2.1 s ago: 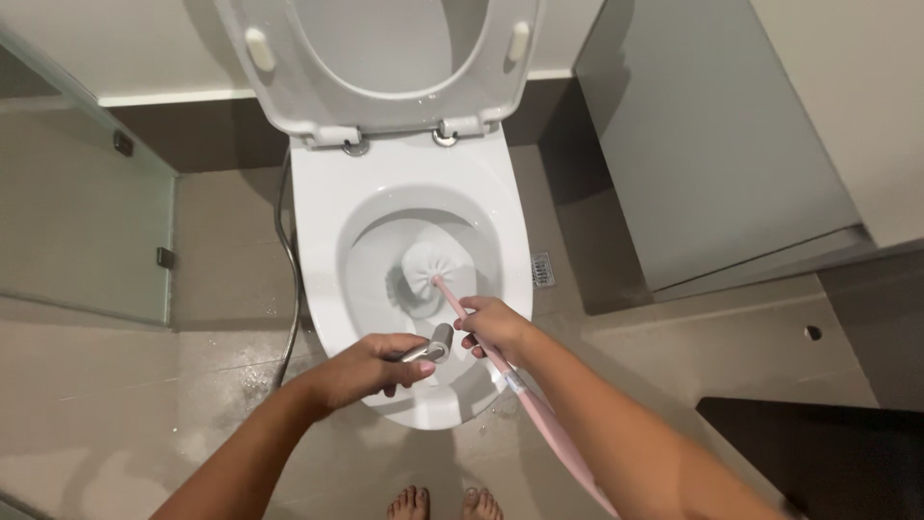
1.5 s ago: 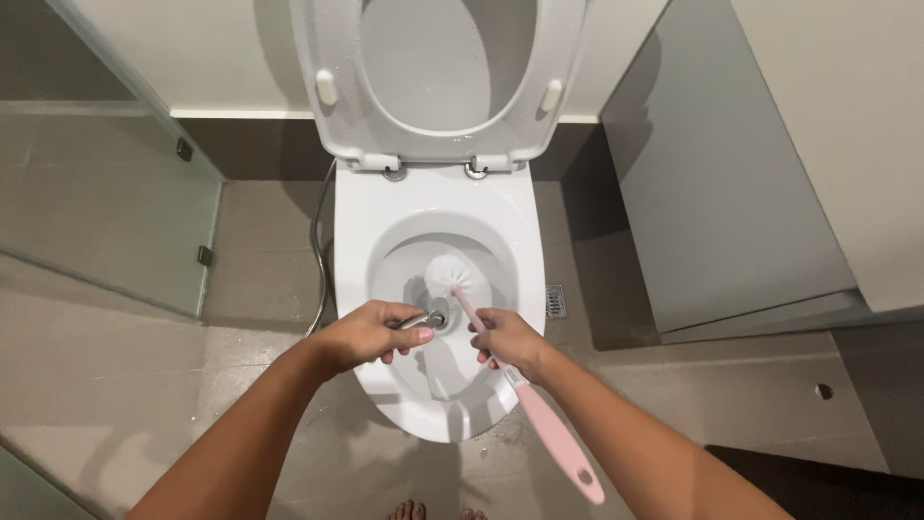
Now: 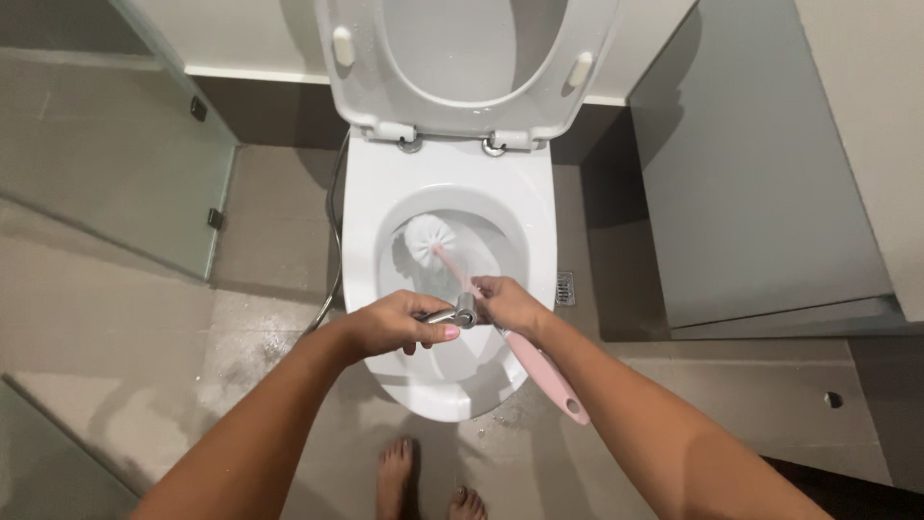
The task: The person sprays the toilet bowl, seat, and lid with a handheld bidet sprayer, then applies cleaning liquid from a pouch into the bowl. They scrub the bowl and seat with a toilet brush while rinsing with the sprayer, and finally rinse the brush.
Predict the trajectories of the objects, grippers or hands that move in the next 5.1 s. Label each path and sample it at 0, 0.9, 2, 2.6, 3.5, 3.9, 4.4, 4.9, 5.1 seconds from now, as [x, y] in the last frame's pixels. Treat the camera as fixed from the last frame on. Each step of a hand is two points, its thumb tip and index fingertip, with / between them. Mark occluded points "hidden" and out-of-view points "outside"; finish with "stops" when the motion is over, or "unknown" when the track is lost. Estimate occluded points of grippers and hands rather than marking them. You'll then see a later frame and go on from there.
chrome handheld bidet sprayer: [450, 315] [468, 261] [469, 261] [473, 256] [496, 249] [526, 211] [536, 207] [520, 217] [515, 210]
pink toilet brush with white bristles: [494, 315] [507, 338] [501, 296] [489, 287] [500, 267] [530, 232] [537, 230] [520, 240] [523, 231]
left hand: [456, 335]/[454, 339] [478, 273]/[471, 286] [477, 269]/[471, 279] [472, 291]/[481, 268] [507, 276]/[502, 265] [529, 243]/[533, 244] [542, 243]/[539, 241] [530, 250]/[527, 245] [525, 240]/[529, 234]
right hand: [474, 300]/[471, 281] [511, 355]/[509, 332] [489, 283]/[487, 282] [487, 271]/[466, 274] [531, 245]/[512, 240] [720, 171]/[715, 150] [753, 273]/[763, 271] [525, 380]/[532, 375] [519, 395]/[526, 389]

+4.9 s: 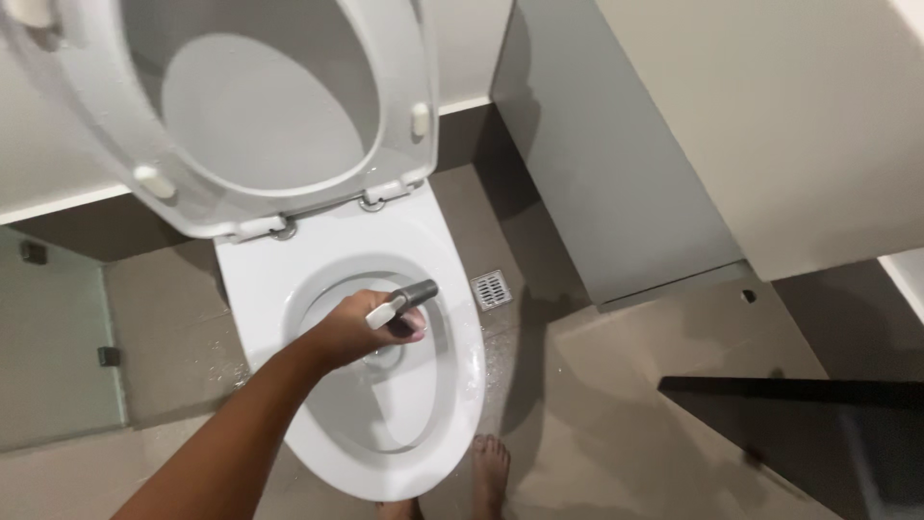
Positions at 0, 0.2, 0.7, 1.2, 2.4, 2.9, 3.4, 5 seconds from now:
chrome handheld bidet sprayer: [397, 303] [387, 302] [321, 295] [312, 321] [312, 340] [309, 343] [300, 350] [127, 132]
pink toilet brush with white bristles: [406, 326] [403, 320] [352, 305] [346, 319] [344, 337] [341, 340] [328, 346] [198, 163]
magenta cleaner pouch: hidden hidden [443, 302] [358, 349] [327, 211] [435, 188] [448, 290] hidden
left hand: [417, 335]/[416, 327] [406, 332]/[412, 318] [363, 316]/[370, 296] [353, 337]/[352, 318] [349, 352]/[358, 328] [348, 359]/[356, 332] [342, 363]/[349, 340] [217, 158]/[218, 168]
right hand: [478, 422]/[484, 412] [479, 435]/[485, 426] [505, 250]/[503, 248] [426, 276]/[424, 280] [386, 208]/[397, 182] [474, 193]/[492, 170] [495, 291]/[498, 272] unknown

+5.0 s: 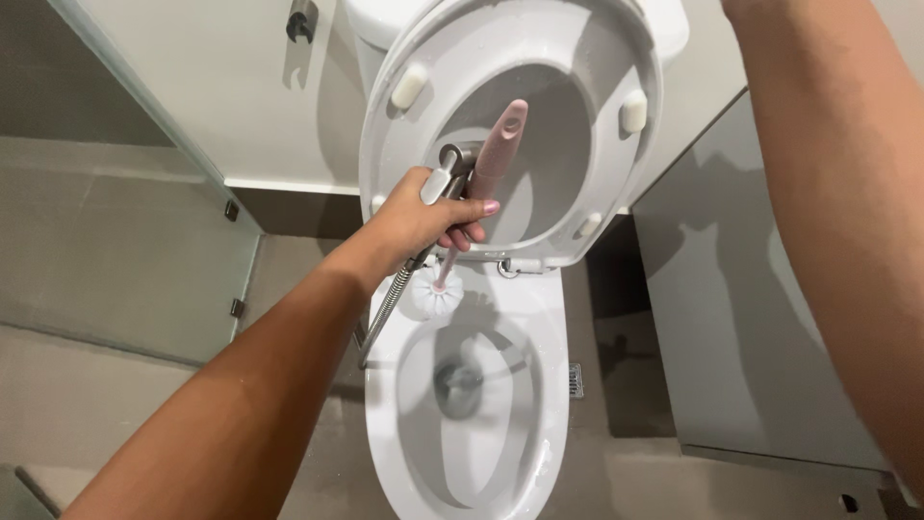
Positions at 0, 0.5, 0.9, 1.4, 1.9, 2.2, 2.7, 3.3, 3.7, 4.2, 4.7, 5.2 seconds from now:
chrome handheld bidet sprayer: [443, 173] [449, 144] [439, 177] [455, 262] [453, 318] [480, 335] [486, 349] [512, 375] [505, 360] [481, 360] [499, 360] [498, 395]
pink toilet brush with white bristles: [472, 205] [477, 181] [467, 206] [487, 279] [476, 335] [502, 350] [507, 361] [529, 390] [523, 373] [499, 375] [516, 373] [515, 413]
magenta cleaner pouch: hidden hidden hidden [672, 139] [629, 316] [634, 301] [606, 333] [585, 334] [571, 347] [659, 276] hidden hidden
left hand: [491, 207]/[477, 211] [499, 178]/[481, 181] [488, 206]/[470, 207] [502, 291]/[492, 289] [486, 354]/[476, 358] [510, 368]/[499, 369] [510, 384]/[505, 358] [531, 411]/[529, 379] [528, 392]/[527, 375] [508, 390]/[508, 363] [521, 394]/[520, 373] [515, 423]/[503, 406]

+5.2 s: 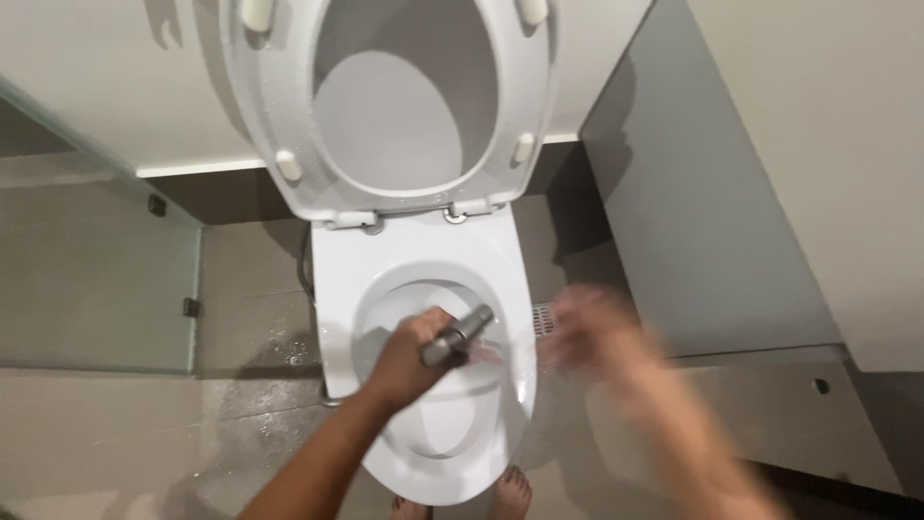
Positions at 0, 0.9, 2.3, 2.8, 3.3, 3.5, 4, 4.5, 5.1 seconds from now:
chrome handheld bidet sprayer: [453, 337] [470, 423] [425, 444] [415, 427] [404, 428] [403, 429] [408, 427] [416, 429] [419, 421]
pink toilet brush with white bristles: [474, 351] [501, 409] [491, 445] [449, 394] [465, 382] [468, 404] [445, 414] [453, 459] [448, 391]
left hand: [474, 360]/[461, 347] [456, 469]/[467, 422] [428, 469]/[434, 459] [420, 448]/[420, 441] [412, 450]/[411, 443] [411, 451]/[412, 443] [418, 445]/[418, 443] [424, 447]/[423, 441] [426, 439]/[424, 443]
right hand: [547, 313]/[531, 327] [487, 400]/[475, 411] [506, 466]/[499, 434] [461, 420]/[454, 393] [474, 406]/[471, 377] [484, 446]/[482, 414] [467, 453]/[452, 416] [463, 478]/[451, 438] [454, 417]/[448, 387]

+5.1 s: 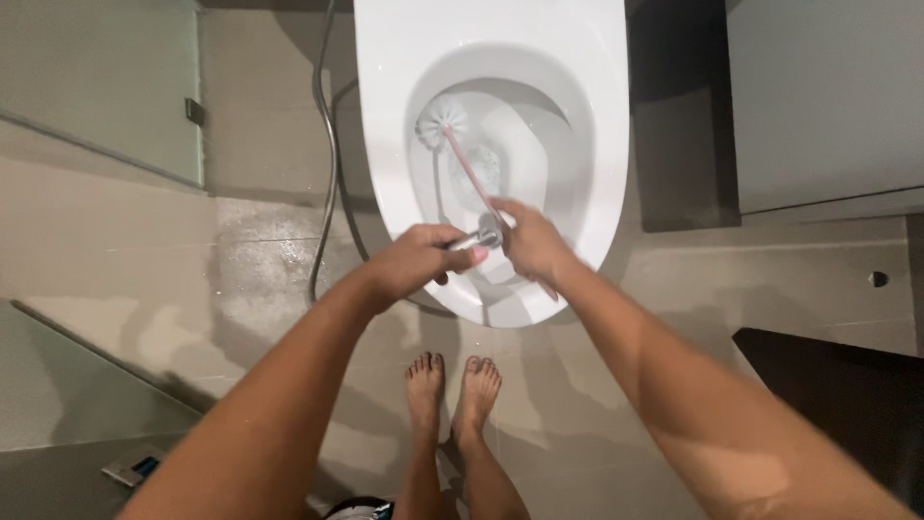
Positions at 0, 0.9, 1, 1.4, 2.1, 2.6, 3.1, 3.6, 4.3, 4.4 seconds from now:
chrome handheld bidet sprayer: [475, 238] [471, 185] [475, 181] [471, 185] [501, 201] [518, 198] [525, 209] [526, 217] [522, 226] [522, 218]
pink toilet brush with white bristles: [498, 220] [545, 176] [537, 170] [550, 144] [557, 171] [626, 167] [638, 160] [639, 156] [629, 220] [630, 210]
left hand: [485, 256]/[475, 266] [480, 197]/[474, 211] [482, 194]/[472, 213] [478, 193]/[470, 208] [513, 220]/[503, 228] [528, 215]/[516, 228] [535, 226]/[520, 236] [536, 234]/[522, 243] stops
right hand: [504, 247]/[498, 216] [571, 196]/[547, 167] [576, 194]/[548, 165] [603, 165]/[571, 143] [589, 204]/[561, 171] [667, 186]/[647, 173] [676, 191]/[655, 179] [683, 179]/[653, 175] [671, 229]/[650, 223] [669, 221]/[651, 219]

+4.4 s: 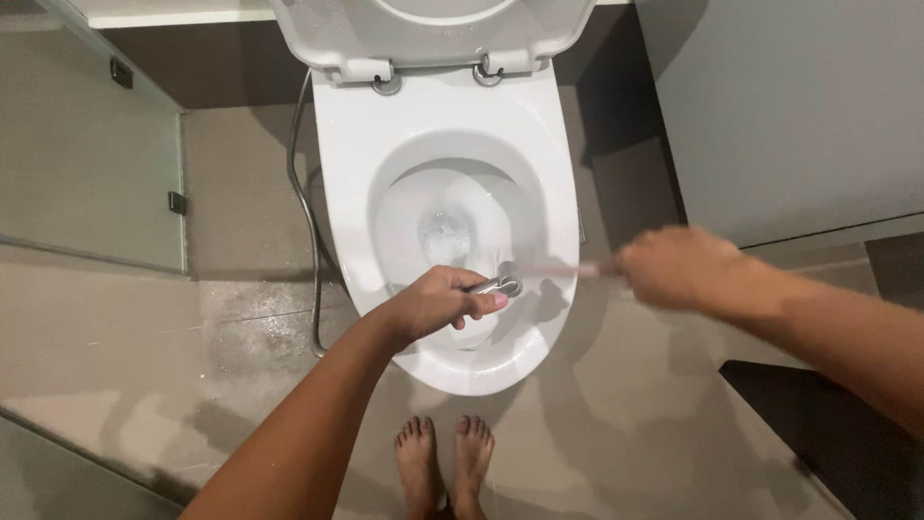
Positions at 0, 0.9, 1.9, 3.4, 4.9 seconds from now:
chrome handheld bidet sprayer: [494, 286] [476, 292] [456, 283] [427, 280] [413, 231]
pink toilet brush with white bristles: [595, 270] [589, 303] [559, 321] [481, 241] [538, 217]
left hand: [503, 305]/[496, 310] [485, 303]/[472, 316] [469, 299]/[461, 307] [441, 295]/[436, 308] [423, 243]/[416, 253]
right hand: [631, 279]/[616, 277] [641, 301]/[610, 294] [582, 344]/[560, 320] [502, 258]/[495, 239] [559, 232]/[547, 213]

